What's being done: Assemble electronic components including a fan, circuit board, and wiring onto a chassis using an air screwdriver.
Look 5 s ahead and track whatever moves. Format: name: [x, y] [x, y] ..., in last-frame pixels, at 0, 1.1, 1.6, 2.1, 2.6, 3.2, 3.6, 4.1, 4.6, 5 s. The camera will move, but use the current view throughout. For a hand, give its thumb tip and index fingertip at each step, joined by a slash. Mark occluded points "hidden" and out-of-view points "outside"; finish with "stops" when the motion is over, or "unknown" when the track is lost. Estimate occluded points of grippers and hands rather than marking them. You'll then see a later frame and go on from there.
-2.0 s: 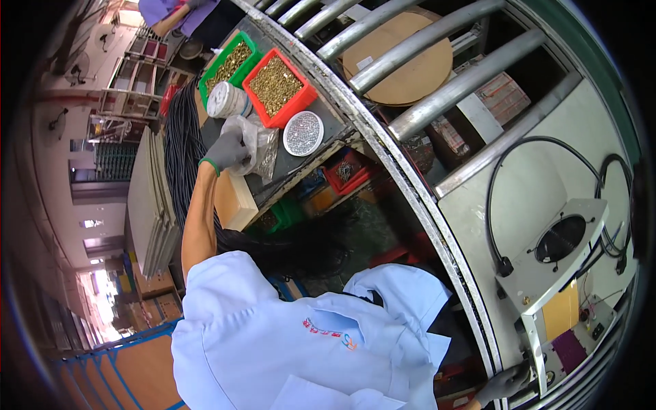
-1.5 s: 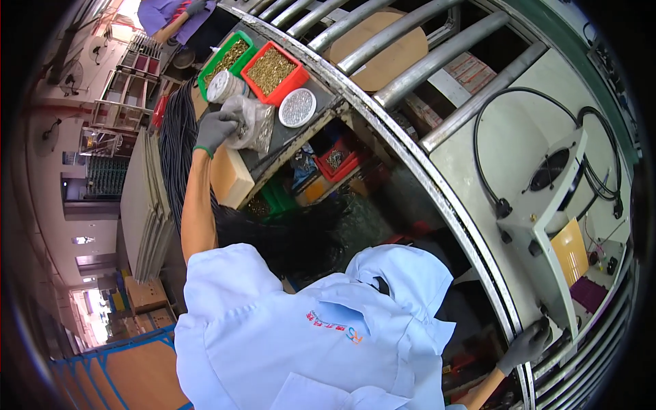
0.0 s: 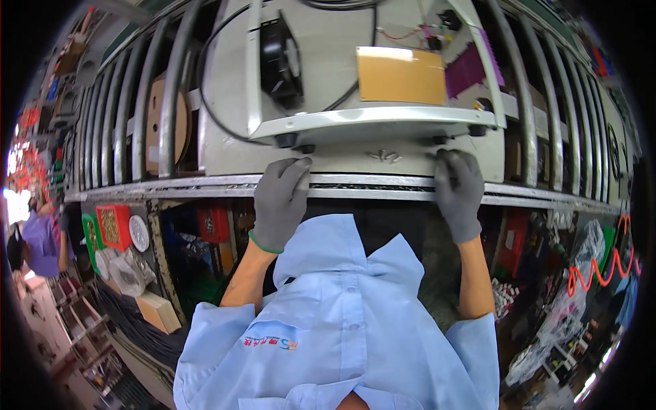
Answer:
silver air screwdriver: hidden hidden hidden [559, 224] [509, 273] [471, 265] [423, 256] [402, 246] [388, 251] [389, 262]
bunch of brass screws: hidden hidden [109, 224] hidden hidden [423, 157] stops
left hand: [306, 174]/[308, 160] [124, 219]/[123, 216] [104, 220]/[106, 218] [352, 185]/[351, 178] [404, 155]/[414, 153] [391, 160]/[392, 151] [397, 170]/[403, 168] [382, 182]/[386, 166] [369, 184]/[368, 180] [373, 203]/[373, 206]
right hand: [437, 167]/[440, 154] [449, 151]/[453, 136] [561, 187]/[568, 178] [545, 222]/[551, 212] [504, 292]/[506, 286] [443, 279]/[453, 256] [406, 278]/[415, 259] [394, 275]/[407, 255] [386, 280]/[397, 262] [381, 295]/[389, 276]

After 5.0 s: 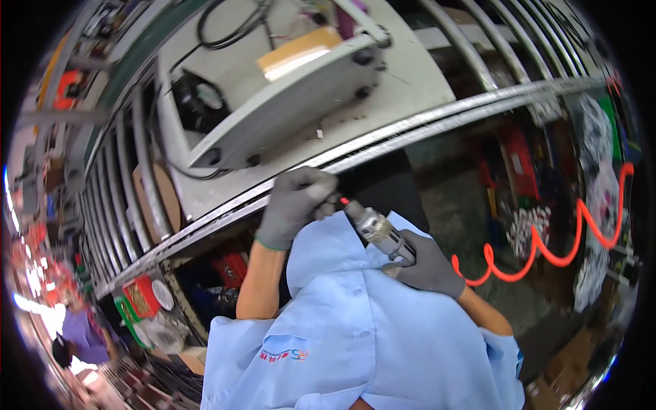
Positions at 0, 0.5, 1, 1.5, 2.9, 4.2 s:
gray metal chassis with fan: [287, 108] [287, 108] [298, 109] [328, 76] stops
silver air screwdriver: [382, 235] [401, 198] [395, 172] [391, 169] [433, 216] [444, 218]
yellow rectangular board: [299, 53] [299, 53] [299, 53] [299, 53] [305, 99] [295, 94]
left hand: [329, 181]/[333, 185] [309, 152]/[312, 139] [299, 159]/[298, 146] [288, 156]/[287, 150] [259, 138]/[273, 121] [261, 134]/[285, 109]
right hand: [387, 271]/[390, 249] [392, 234]/[400, 221] [385, 210]/[395, 198] [382, 208]/[396, 199] [408, 250]/[418, 222] [411, 245]/[424, 218]

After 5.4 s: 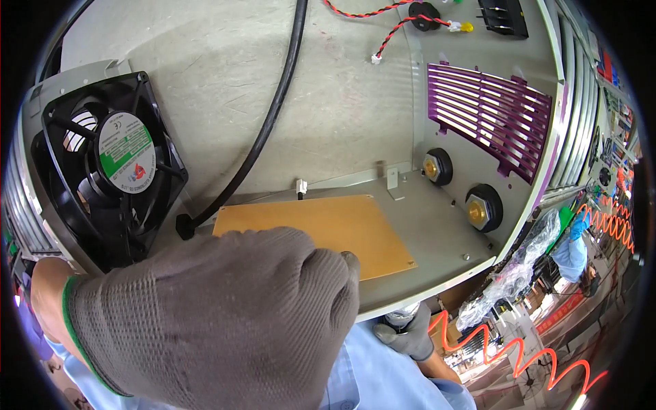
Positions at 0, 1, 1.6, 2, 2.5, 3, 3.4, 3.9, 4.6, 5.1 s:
gray metal chassis with fan: [410, 272] [304, 242] [328, 246] [328, 242] [308, 298] stops
silver air screwdriver: [402, 315] [392, 257] [383, 276] [383, 272] [397, 271] [384, 266] [383, 252] [380, 247] [380, 243] [378, 254]
left hand: [279, 331]/[334, 265] [434, 196]/[421, 171] [374, 154]/[369, 134] [364, 140]/[344, 142] [247, 223]/[255, 150] [154, 226]/[146, 192] [149, 200]/[135, 202] [25, 242]/[32, 203] [233, 263]/[232, 256] [340, 197]/[339, 189]
right hand: [374, 331]/[378, 297] [367, 293]/[376, 278] [365, 317]/[365, 285] [364, 309]/[363, 278] [374, 298]/[379, 280] [365, 289]/[369, 279] [364, 274]/[368, 265] [363, 273]/[363, 262] [362, 269]/[363, 259] [358, 278]/[361, 266]

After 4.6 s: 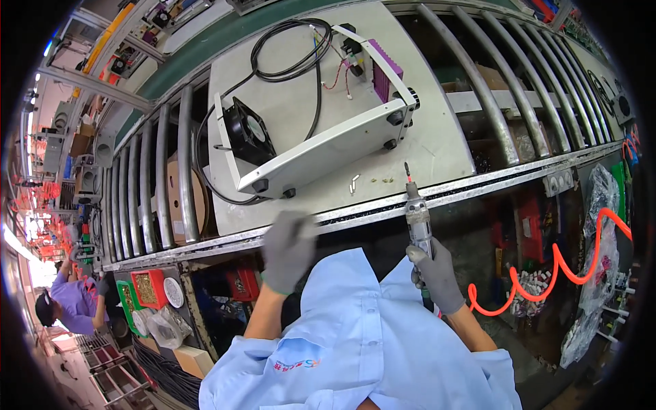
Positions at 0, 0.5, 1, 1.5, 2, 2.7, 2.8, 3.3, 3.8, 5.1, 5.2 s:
gray metal chassis with fan: [323, 152] [323, 152] [323, 152] [323, 152] [326, 155] [358, 130] [361, 129] [364, 125] [346, 130] [339, 134] [338, 133]
silver air screwdriver: [419, 225] [419, 233] [393, 244] [390, 257] [386, 241] [380, 232] [379, 229] [385, 230] [378, 229] [357, 221] [355, 219]
left hand: [301, 219]/[302, 215] [371, 181]/[369, 176] [347, 179]/[352, 185] [345, 194]/[349, 202] [277, 178]/[270, 160] [328, 134]/[325, 131] [330, 134]/[325, 132] [322, 137]/[313, 138] [309, 143]/[310, 137] [303, 144]/[299, 140] [303, 144]/[299, 141]
right hand: [409, 251]/[413, 253] [406, 258]/[412, 258] [385, 275]/[397, 259] [387, 288]/[396, 273] [380, 274]/[392, 261] [374, 266]/[385, 253] [374, 265]/[385, 253] [378, 261]/[388, 247] [372, 263]/[385, 249] [354, 256]/[365, 237] [352, 254]/[363, 236]

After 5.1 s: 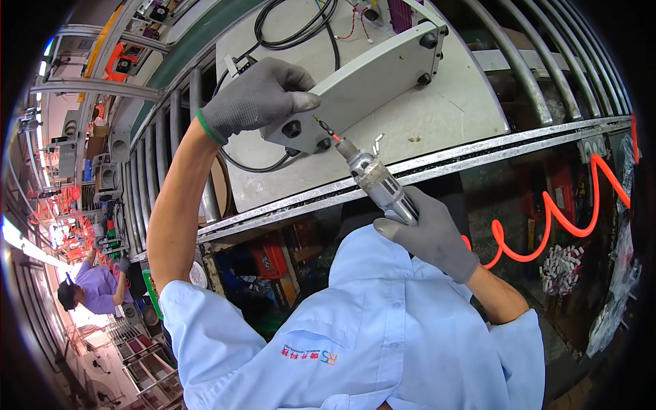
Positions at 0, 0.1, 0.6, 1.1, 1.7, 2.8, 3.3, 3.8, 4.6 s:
silver air screwdriver: [382, 187] [380, 184] [368, 188] [362, 188] [369, 189] [361, 194] [359, 192] [458, 204] [421, 222]
left hand: [313, 103]/[310, 101] [314, 104]/[310, 102] [300, 138]/[301, 132] [370, 159]/[365, 150] [266, 140]/[273, 126] [295, 109]/[307, 109] [305, 92]/[311, 86] [403, 144]/[399, 142] [371, 155]/[375, 162]
right hand: [380, 226]/[392, 205] [378, 223]/[390, 203] [368, 227]/[376, 222] [364, 227]/[369, 221] [368, 224]/[375, 222] [359, 224]/[369, 231] [358, 226]/[369, 228] [447, 231]/[452, 232] [417, 256]/[427, 237]

